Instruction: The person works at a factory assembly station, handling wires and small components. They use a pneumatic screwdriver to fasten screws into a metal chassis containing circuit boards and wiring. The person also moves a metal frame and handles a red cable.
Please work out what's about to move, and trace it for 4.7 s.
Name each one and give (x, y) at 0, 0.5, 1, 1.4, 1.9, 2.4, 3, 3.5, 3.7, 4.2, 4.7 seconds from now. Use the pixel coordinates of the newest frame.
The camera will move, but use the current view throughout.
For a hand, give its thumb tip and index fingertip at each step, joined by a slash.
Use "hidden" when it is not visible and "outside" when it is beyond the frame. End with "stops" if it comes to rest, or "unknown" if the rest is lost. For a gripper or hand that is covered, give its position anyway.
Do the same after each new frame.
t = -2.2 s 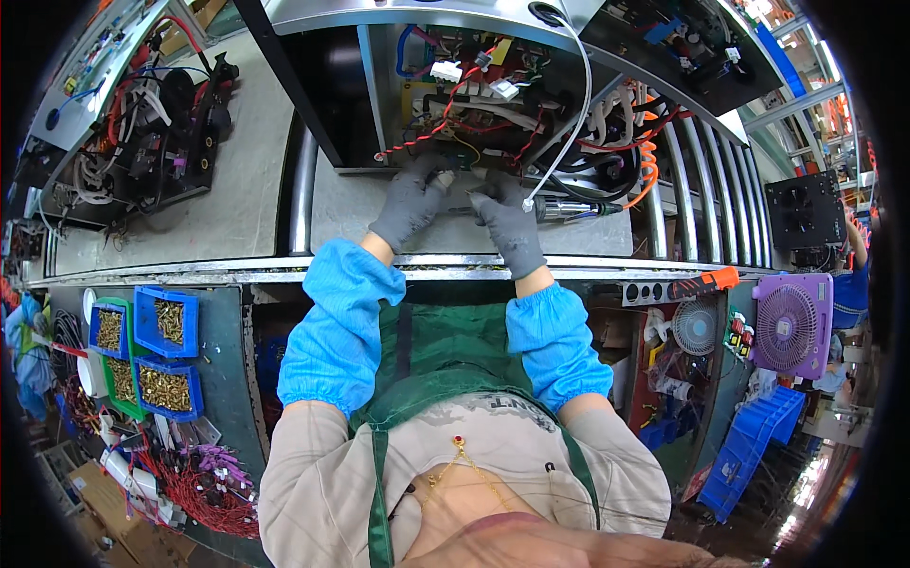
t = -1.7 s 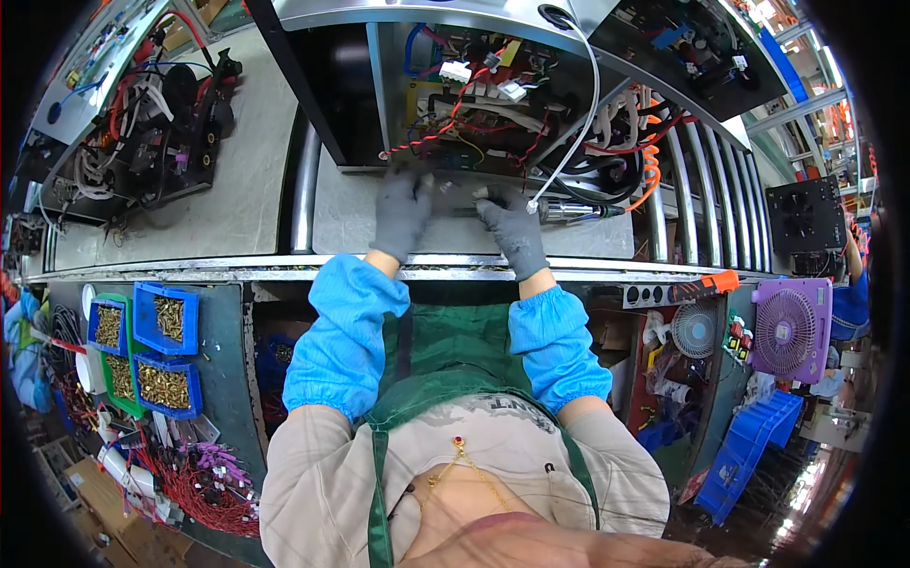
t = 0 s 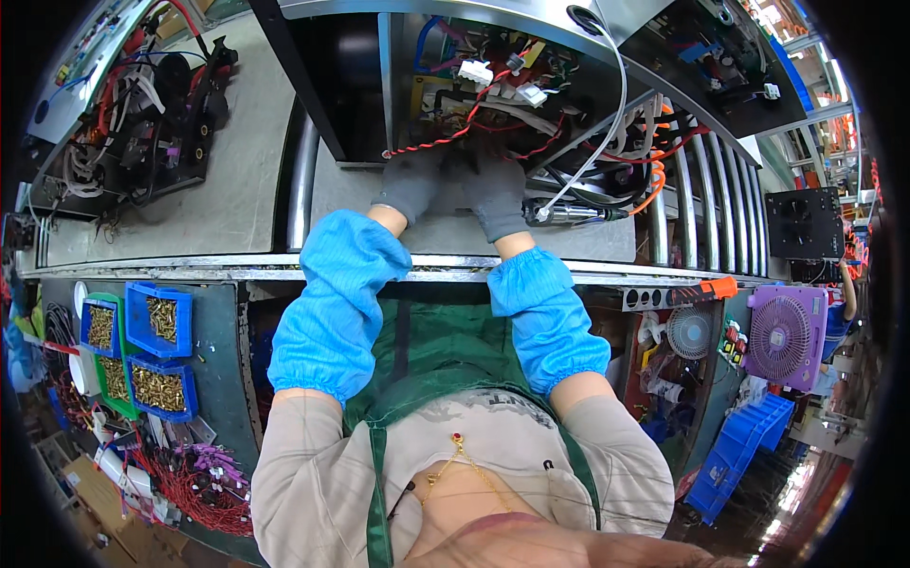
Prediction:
right hand: (456, 160)/(470, 141) (472, 181)/(478, 162) (483, 183)/(481, 166) (482, 174)/(484, 157) (466, 163)/(471, 153) (469, 166)/(469, 161) (481, 162)/(481, 150) (465, 171)/(463, 149) (472, 180)/(473, 161) (472, 166)/(472, 155) (476, 159)/(488, 144)

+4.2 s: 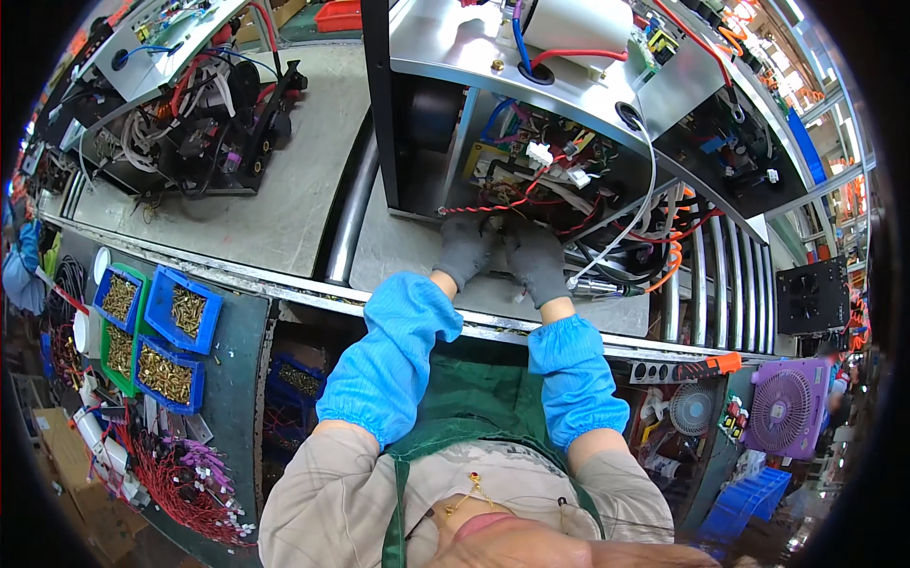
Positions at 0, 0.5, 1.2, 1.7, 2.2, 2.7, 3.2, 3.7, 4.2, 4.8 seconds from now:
left hand: (499, 220)/(494, 223) (496, 221)/(489, 220) (494, 218)/(491, 218) (491, 214)/(488, 217) (491, 211)/(484, 199) (486, 213)/(483, 203) (492, 208)/(485, 193) (504, 210)/(495, 195) stops
right hand: (512, 233)/(512, 223) (516, 227)/(527, 215) (514, 225)/(521, 214) (514, 229)/(519, 219) (514, 223)/(521, 215) (514, 225)/(522, 213) (519, 229)/(526, 218) (514, 221)/(524, 220) (516, 224)/(525, 217) (588, 298)/(587, 273)

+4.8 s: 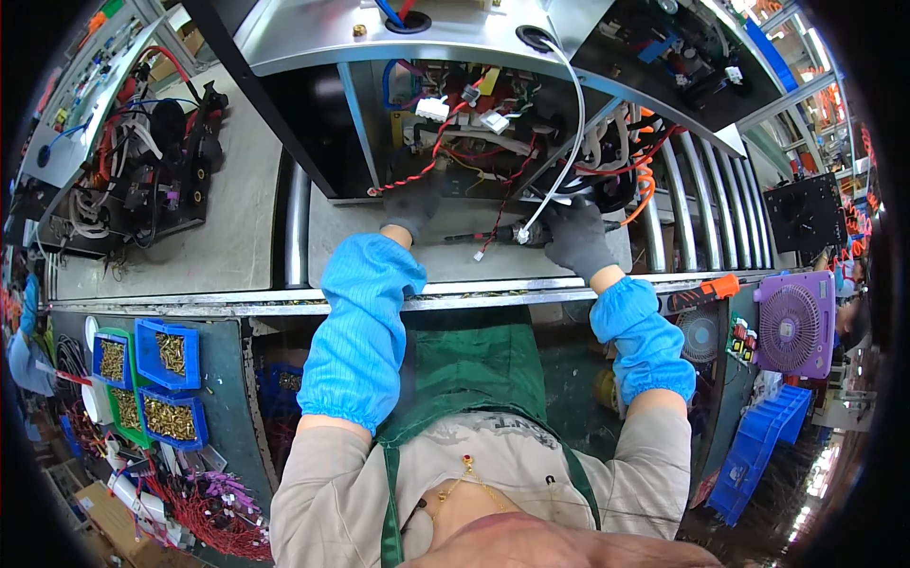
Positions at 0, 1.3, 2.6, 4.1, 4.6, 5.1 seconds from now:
pneumatic screwdriver: (555, 233) (492, 295) (486, 285) (478, 289) (453, 293) (438, 288)
orange coiled air hose: (646, 176) (683, 203) (689, 197) (668, 210) (666, 211) (639, 207)
right hand: (557, 240)/(551, 214) (490, 311)/(507, 246) (483, 308)/(502, 243) (499, 289)/(479, 250) (449, 292)/(464, 236) (426, 288)/(447, 236)

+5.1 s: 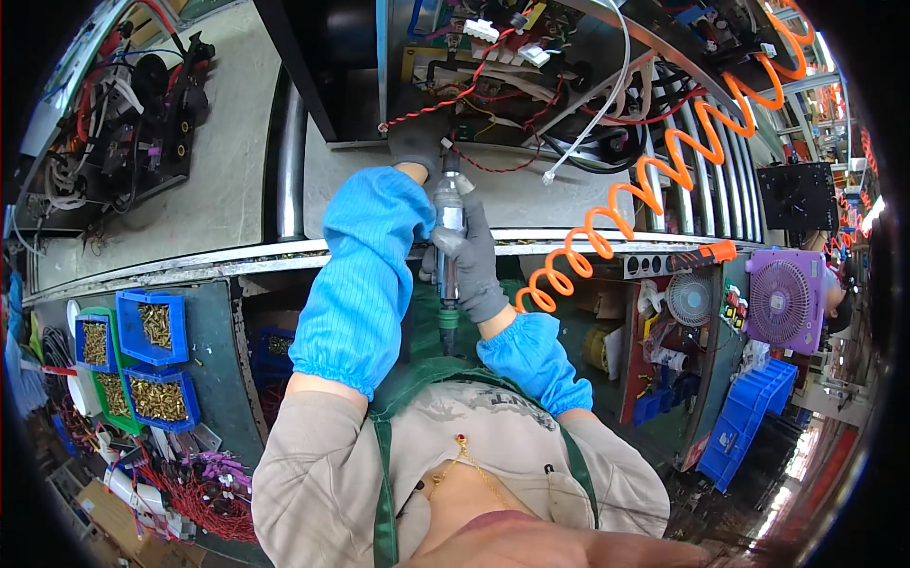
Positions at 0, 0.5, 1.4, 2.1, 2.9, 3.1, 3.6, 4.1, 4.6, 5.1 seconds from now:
pneumatic screwdriver: (451, 234) (455, 232) (466, 240) (489, 251) (629, 305) (646, 293) (635, 289) stops
orange coiled air hose: (668, 159) (672, 157) (680, 157) (709, 197) (733, 255) (714, 215) (703, 178) (722, 204) stops
left hand: (449, 115)/(437, 112) (446, 118)/(437, 125) (440, 116)/(436, 118) (456, 195)/(461, 156) (510, 258)/(517, 228) (435, 229)/(436, 209) (427, 228)/(427, 215) (443, 163)/(429, 146) (444, 107)/(423, 99) (431, 123)/(414, 113)
right hand: (436, 235)/(458, 181) (444, 230)/(462, 176) (455, 231)/(470, 178) (457, 257)/(479, 192) (631, 299)/(626, 312) (657, 290)/(650, 301) (638, 284)/(643, 274) (526, 208)/(531, 193) (463, 132)/(474, 114) (466, 168)/(477, 151)

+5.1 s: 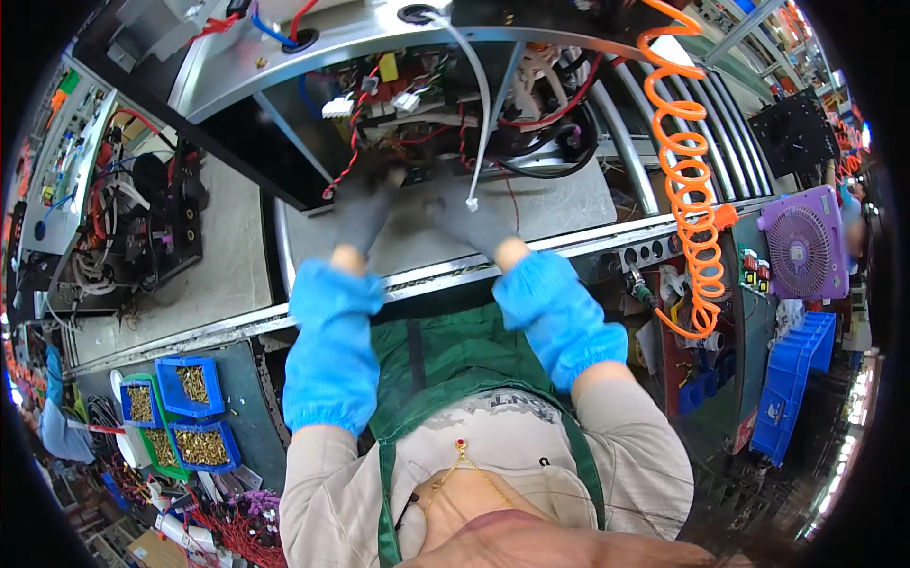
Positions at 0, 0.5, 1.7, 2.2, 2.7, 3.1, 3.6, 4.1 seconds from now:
metal chassis with wiring and white capacitor: (391, 78) (409, 62) (690, 63) (764, 90) stops
metal chassis with circuit boards and black panel: (111, 220) (111, 220) (111, 220) (111, 220) (97, 232) (124, 208) (220, 120) (263, 108)
orange coiled air hose: (687, 170) (817, 200) (854, 208) outside stops
gray conveyor pallet: (434, 227) (468, 220) (662, 174) (735, 173) stops
gray conveyor pallet: (199, 277) (199, 277) (199, 277) (199, 277) (200, 207) (247, 207) (378, 154) (395, 237)
left hand: (390, 172)/(377, 165) (248, 157)/(232, 137) (639, 112)/(630, 112) (205, 238)/(206, 233) (197, 248)/(185, 251) (225, 236)/(206, 226) (380, 189)/(361, 163) (468, 270)/(478, 231)
right hand: (436, 204)/(445, 185) (821, 234)/(819, 187) (798, 337)/(809, 307) (527, 233)/(531, 217) (503, 238)/(507, 224) (497, 238)/(499, 218) (497, 216)/(521, 185) outside

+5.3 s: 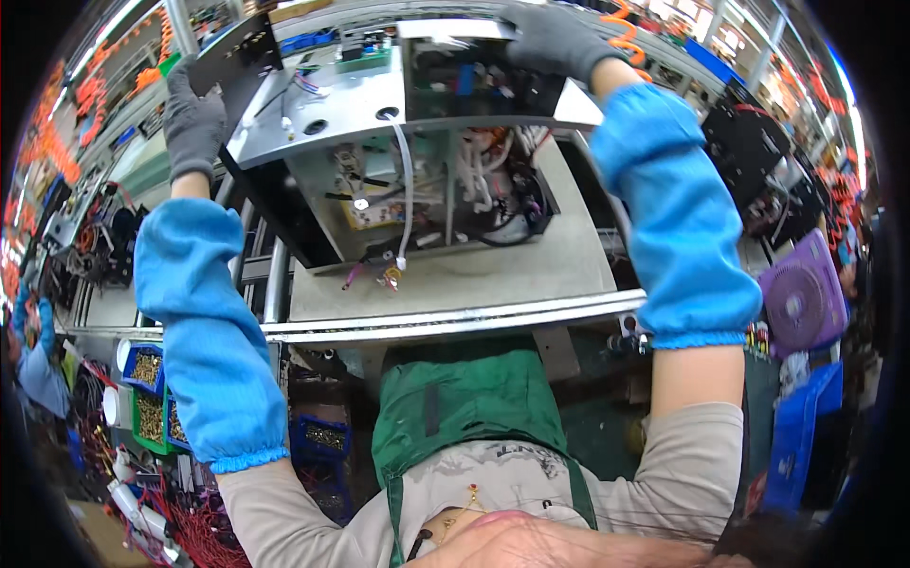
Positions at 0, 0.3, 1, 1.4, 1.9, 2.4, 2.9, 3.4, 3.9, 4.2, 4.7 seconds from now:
metal chassis with circuit boards and black panel: (398, 149) (368, 114) (356, 79) (340, 109) (310, 107) (283, 109) (326, 127) (291, 107) stops
red-handled brush: hidden hidden hidden hidden (94, 383) (94, 383) (94, 383) (103, 382) (74, 379) (74, 371) (90, 380)
left hand: (205, 92)/(190, 60) (201, 113)/(186, 74) (216, 117)/(201, 88) (225, 92)/(218, 80) (233, 96)/(211, 69) (237, 94)/(220, 59) (134, 340)/(124, 335) (120, 389)/(113, 395) (88, 389)/(96, 385) (94, 392)/(100, 383) (138, 446)/(139, 451)
right hand: (517, 46)/(510, 29) (521, 77)/(517, 34) (526, 87)/(514, 32) (369, 17)/(350, 9) (335, 62)/(312, 70) (345, 35)/(344, 38) (343, 36)/(346, 37) (171, 68)/(171, 72) (89, 348)/(93, 340) (84, 373)/(88, 379) (95, 389)/(109, 398)

